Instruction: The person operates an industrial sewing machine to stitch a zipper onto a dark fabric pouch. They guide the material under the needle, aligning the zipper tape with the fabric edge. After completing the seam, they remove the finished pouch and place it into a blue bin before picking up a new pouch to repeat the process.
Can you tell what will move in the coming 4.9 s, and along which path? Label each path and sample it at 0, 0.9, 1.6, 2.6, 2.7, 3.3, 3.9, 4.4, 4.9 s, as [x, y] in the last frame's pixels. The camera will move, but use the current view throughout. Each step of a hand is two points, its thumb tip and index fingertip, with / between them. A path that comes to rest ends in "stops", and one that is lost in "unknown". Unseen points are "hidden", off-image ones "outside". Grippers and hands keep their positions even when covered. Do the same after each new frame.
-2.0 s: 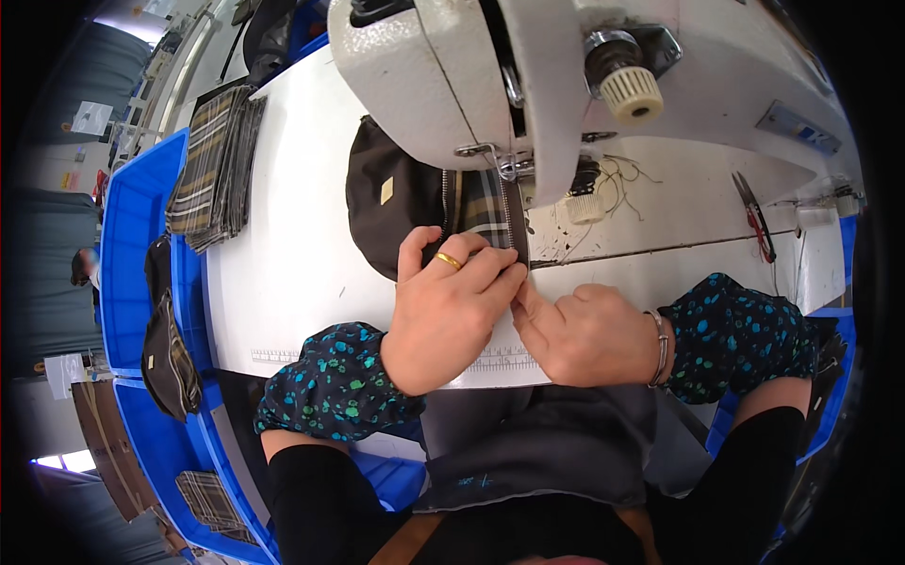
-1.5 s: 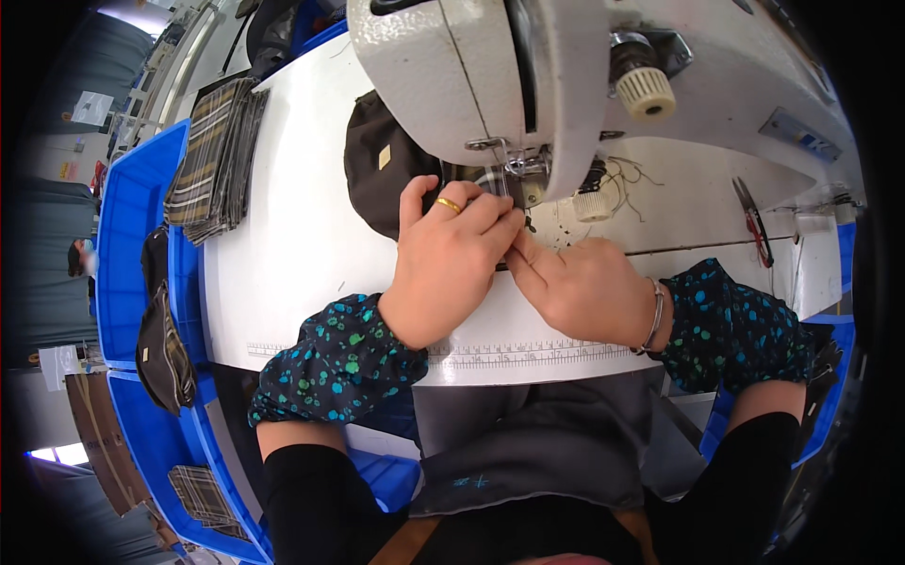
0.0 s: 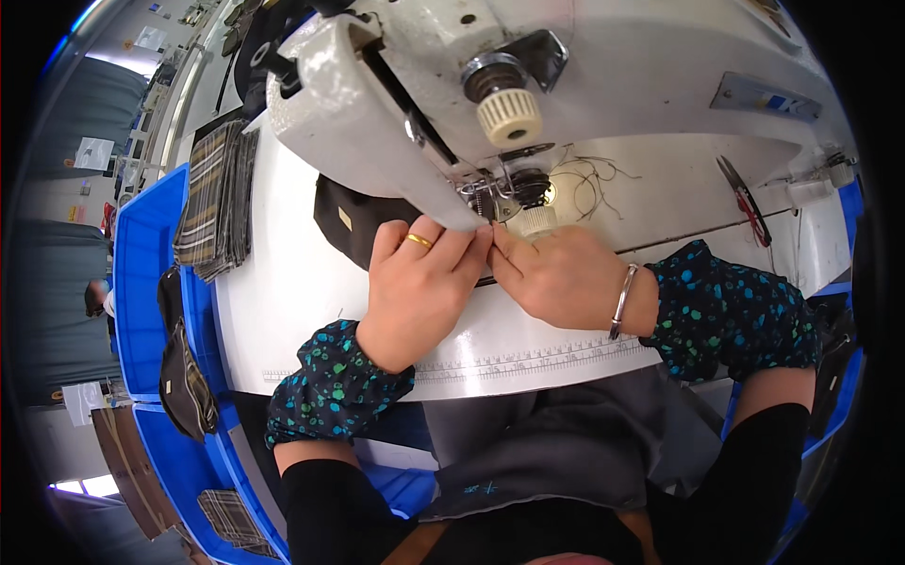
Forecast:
dark brown zippered pouch with plaid lining: [385, 209] [384, 206] [375, 219] [376, 233] [375, 234] [393, 253] [390, 247] [391, 240] [389, 229]
left hand: [458, 263]/[482, 239] [461, 247]/[484, 217] [455, 251]/[478, 213] [462, 248]/[480, 217] [461, 250]/[482, 216] [468, 275]/[483, 239] [482, 262]/[493, 224] [482, 258]/[489, 226] [489, 255]/[489, 217]
right hand: [519, 278]/[501, 252] [521, 267]/[516, 254] [518, 278]/[488, 259] [510, 291]/[494, 269] [509, 292]/[494, 268] [517, 301]/[514, 283] [524, 291]/[511, 266] [527, 284]/[510, 258] [525, 276]/[513, 254]

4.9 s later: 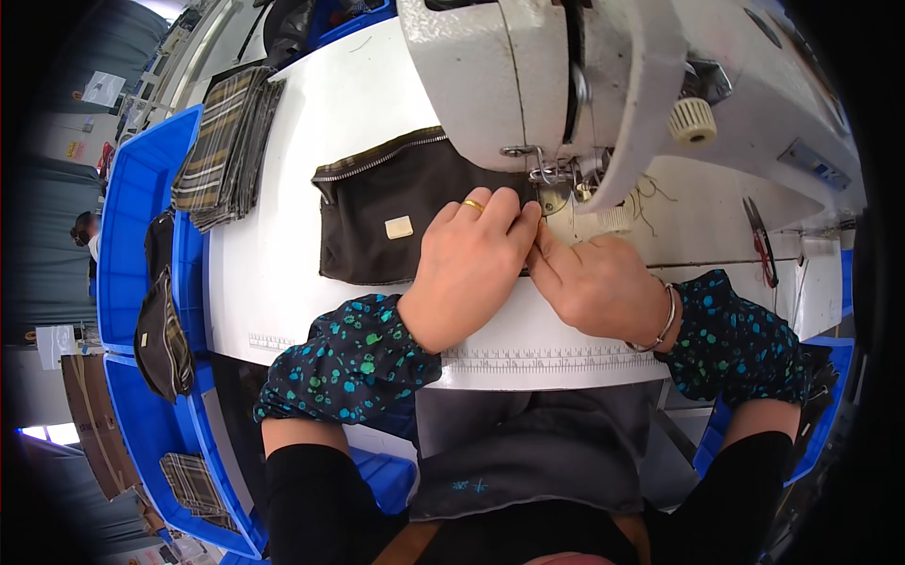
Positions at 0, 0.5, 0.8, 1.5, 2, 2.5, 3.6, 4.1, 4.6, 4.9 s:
dark brown zippered pouch with plaid lining: [420, 202] [426, 212] [427, 206] [418, 192] [412, 192] [415, 194] [396, 181] [454, 284] stops
left hand: [519, 247]/[526, 209] [511, 266]/[524, 241] [513, 262]/[526, 238] [500, 242]/[520, 221] [498, 241]/[518, 211] [502, 244]/[517, 219] [478, 212]/[504, 185] [492, 242]/[510, 209] [469, 226]/[495, 194] [497, 265]/[514, 226]
right hand: [550, 274]/[543, 250] [553, 302]/[541, 275] [553, 298]/[540, 268] [553, 284]/[540, 254] [551, 279]/[535, 248] [552, 290]/[537, 258] [551, 289]/[537, 261] [525, 310]/[522, 282] [525, 340]/[513, 309] [526, 344]/[517, 317]

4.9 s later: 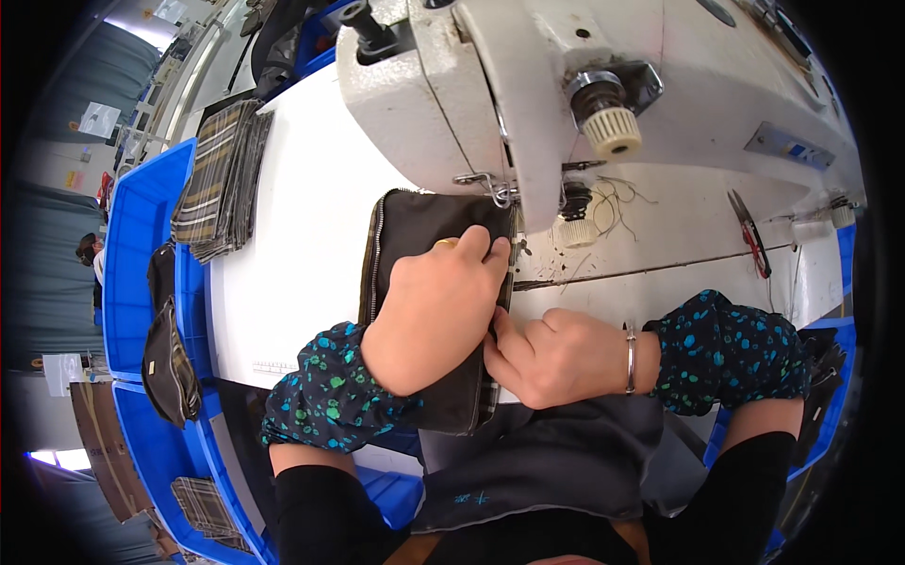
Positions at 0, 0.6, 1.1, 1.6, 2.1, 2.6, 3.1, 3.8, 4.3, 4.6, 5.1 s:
dark brown zippered pouch with plaid lining: [440, 299] [446, 296] [448, 284] [449, 266] [439, 221] [442, 210] [431, 192] [427, 191] [429, 190] [428, 191] [398, 162]
left hand: [481, 283]/[496, 244] [510, 273]/[507, 252] [486, 338]/[510, 295] [495, 329]/[519, 287] [476, 254]/[506, 217] [477, 301]/[517, 258] [482, 265]/[499, 230] [479, 268]/[487, 246] [481, 275]/[495, 255] [471, 277]/[500, 248] [464, 223]/[485, 198]
right hand: [516, 358]/[505, 333] [542, 349]/[540, 319] [535, 381]/[544, 360] [544, 375]/[550, 352] [536, 300]/[542, 282] [540, 318]/[540, 298] [535, 277]/[533, 263] [533, 274]/[523, 255] [537, 279]/[534, 267] [537, 279]/[527, 261] [542, 259]/[528, 236]

